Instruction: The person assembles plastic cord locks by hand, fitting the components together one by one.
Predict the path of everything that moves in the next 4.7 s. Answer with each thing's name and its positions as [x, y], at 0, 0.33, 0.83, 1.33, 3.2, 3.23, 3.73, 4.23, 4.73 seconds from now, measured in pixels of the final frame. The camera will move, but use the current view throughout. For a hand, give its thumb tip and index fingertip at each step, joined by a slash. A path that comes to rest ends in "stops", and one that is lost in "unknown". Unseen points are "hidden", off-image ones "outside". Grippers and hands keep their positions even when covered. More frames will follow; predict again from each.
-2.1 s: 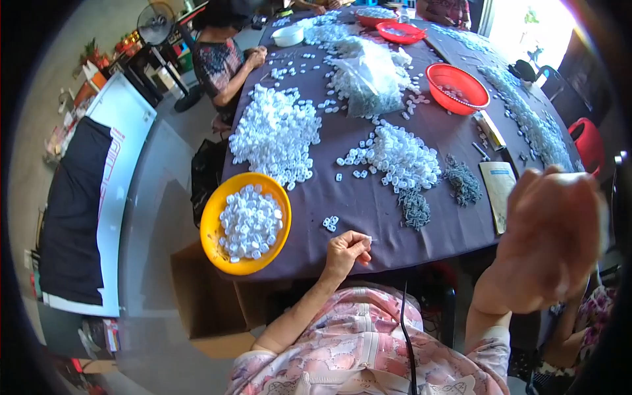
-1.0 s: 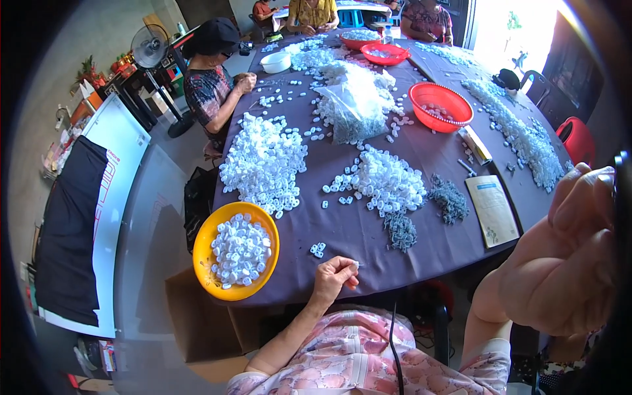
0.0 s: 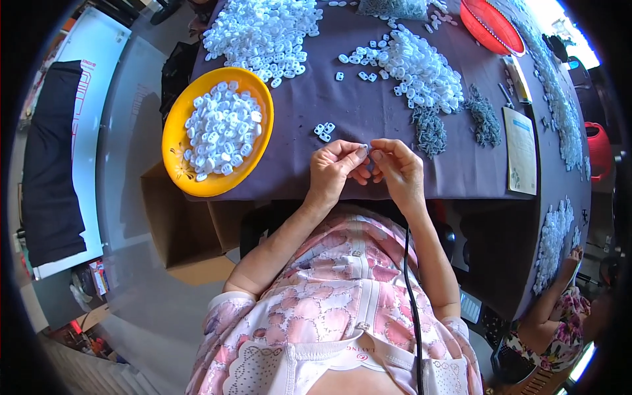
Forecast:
small white cord lock plunger: [365, 148] [366, 150] [365, 158] [346, 147] [356, 140] [358, 140] stops
white oval cord lock shell: hidden hidden hidden hidden [370, 122] [372, 122] [375, 130] [374, 133] [370, 137]
left hand: [361, 148]/[364, 150] [363, 149]/[369, 152] [365, 154]/[367, 155] [345, 145]/[347, 147] [355, 140]/[357, 142] [356, 139]/[358, 141] [360, 136]/[363, 139] [360, 137]/[363, 142] [364, 138]/[369, 141]
right hand: [376, 152]/[372, 146] [375, 152]/[373, 150] [372, 157]/[370, 157] [365, 141]/[361, 134] [376, 126]/[377, 121] [378, 127]/[379, 122] [379, 133]/[376, 126] [378, 135]/[375, 128] [374, 137]/[372, 131]

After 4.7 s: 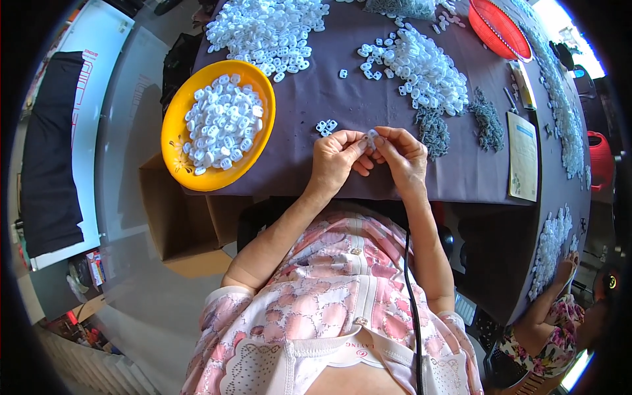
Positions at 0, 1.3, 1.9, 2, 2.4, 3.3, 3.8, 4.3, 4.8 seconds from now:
white oval cord lock shell: [372, 136] hidden hidden hidden hidden [375, 153] [374, 153] [337, 134] hidden
left hand: [366, 138]/[371, 140] [372, 149]/[377, 145] [372, 151]/[370, 150] [371, 151]/[369, 150] [368, 151]/[368, 149] [371, 143]/[370, 151] [374, 152]/[370, 153] [330, 133]/[331, 136] [267, 122]/[263, 113]
right hand: [376, 137]/[375, 131] [384, 157]/[380, 150] [383, 155]/[379, 151] [382, 156]/[379, 150] [380, 156]/[376, 150] [376, 161]/[377, 143] [401, 158]/[402, 152] [418, 148]/[419, 146] [409, 148]/[406, 140]

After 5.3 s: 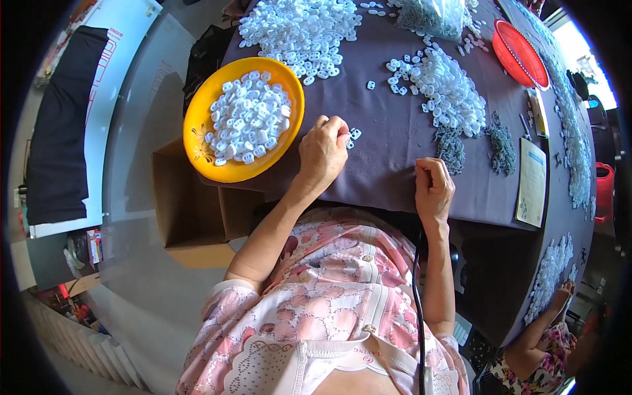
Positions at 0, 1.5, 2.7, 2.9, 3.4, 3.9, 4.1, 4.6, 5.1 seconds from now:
left hand: [346, 134]/[343, 131] [385, 165]/[386, 164] [381, 160]/[385, 162] [381, 161]/[385, 162] [383, 161]/[387, 163] [383, 154]/[386, 154] [383, 155]/[386, 156] [381, 154]/[385, 153] [379, 153]/[383, 152]
right hand: [422, 167]/[421, 163] [395, 162]/[396, 161] [390, 165]/[390, 164] [391, 165]/[389, 165] [390, 165]/[388, 166] [409, 112]/[410, 105] [407, 95]/[405, 89] [393, 91]/[394, 85] [390, 100]/[387, 91]

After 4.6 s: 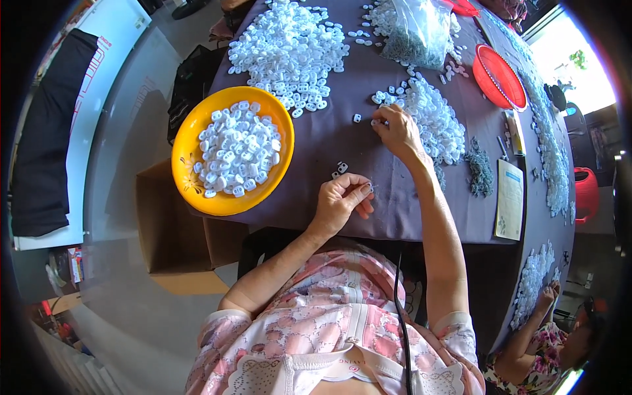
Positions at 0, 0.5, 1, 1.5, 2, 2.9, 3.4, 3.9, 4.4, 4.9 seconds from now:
small white cord lock plunger: [369, 188] [368, 186] [366, 186] [378, 206] hidden hidden [368, 186] stops
white oval cord lock shell: [376, 122] [376, 129] [304, 138] hidden hidden [329, 133] [384, 173] [389, 176] [385, 188] [385, 187]
left hand: [367, 187]/[370, 185] [365, 186]/[369, 184] [364, 185]/[367, 183] [375, 205]/[377, 203] [379, 207]/[381, 204] [376, 206]/[378, 203] [367, 186]/[369, 185] stops
right hand: [378, 123]/[378, 116] [374, 131]/[372, 123] [381, 150]/[376, 143] [306, 140]/[292, 121] [294, 134]/[292, 124] [331, 139]/[337, 131] [390, 182]/[392, 165] [391, 179]/[394, 175] [387, 187]/[384, 178] [384, 187]/[381, 174]

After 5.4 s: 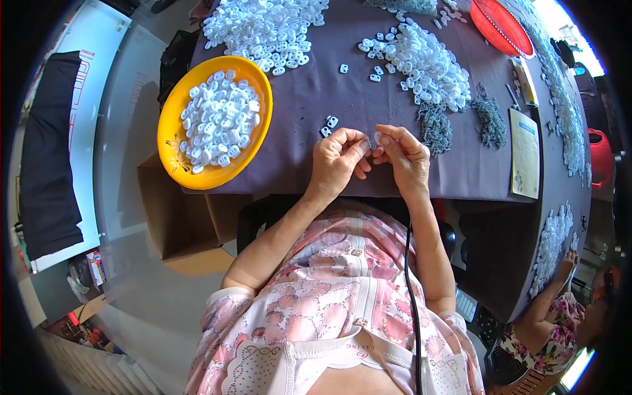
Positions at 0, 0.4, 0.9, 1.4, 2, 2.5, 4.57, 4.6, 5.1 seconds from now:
tangle of small metal springs: [436, 129] [436, 129] [436, 129] [436, 129] [436, 129] [436, 129] [433, 111] [434, 110] [420, 126]
left hand: [365, 139]/[367, 141] [366, 138]/[369, 141] [364, 135]/[370, 136] [367, 138]/[371, 138] [370, 146]/[374, 140] [369, 147]/[373, 144] [252, 110]/[250, 111] [248, 111]/[247, 112] [245, 113]/[244, 111]
right hand: [380, 138]/[376, 129] [376, 139]/[373, 131] [372, 142]/[372, 129] [374, 145]/[371, 132] [382, 152]/[379, 144] [382, 153]/[376, 146] [424, 129]/[428, 117] [423, 127]/[426, 116] [423, 145]/[417, 137]

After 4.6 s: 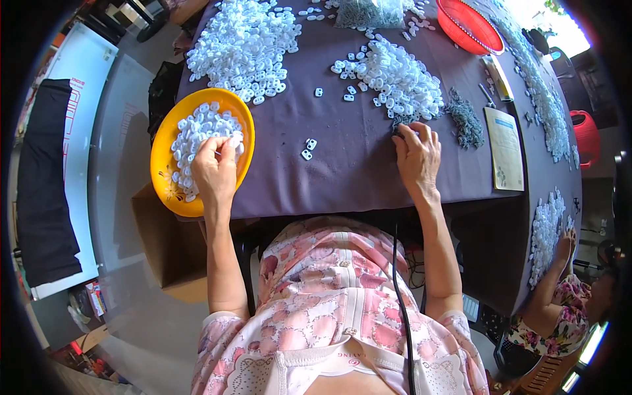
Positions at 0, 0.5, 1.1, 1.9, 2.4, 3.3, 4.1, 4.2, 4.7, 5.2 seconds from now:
small white cord lock plunger: [311, 144] [311, 144] [311, 144] [313, 143] [315, 143] [337, 162] [344, 172] [345, 171] [345, 168] [343, 158]
tangle of small metal springs: [407, 121] [393, 138] [395, 143] [400, 141] stops
left hand: [232, 141]/[231, 142] [230, 144]/[229, 141] [234, 142]/[233, 141] [314, 144]/[309, 143] [314, 146]/[309, 139] [336, 156]/[340, 159] [343, 164]/[345, 167] [343, 164]/[346, 167] [342, 162]/[345, 165] [340, 156]/[341, 158]
right hand: [398, 139]/[400, 128] [399, 156]/[392, 150] [383, 128]/[382, 125] [360, 158]/[357, 154] [351, 158]/[349, 154] [346, 159]/[343, 155] [355, 167]/[352, 159] [354, 168]/[351, 160] [352, 168]/[351, 156] [363, 80]/[366, 59]

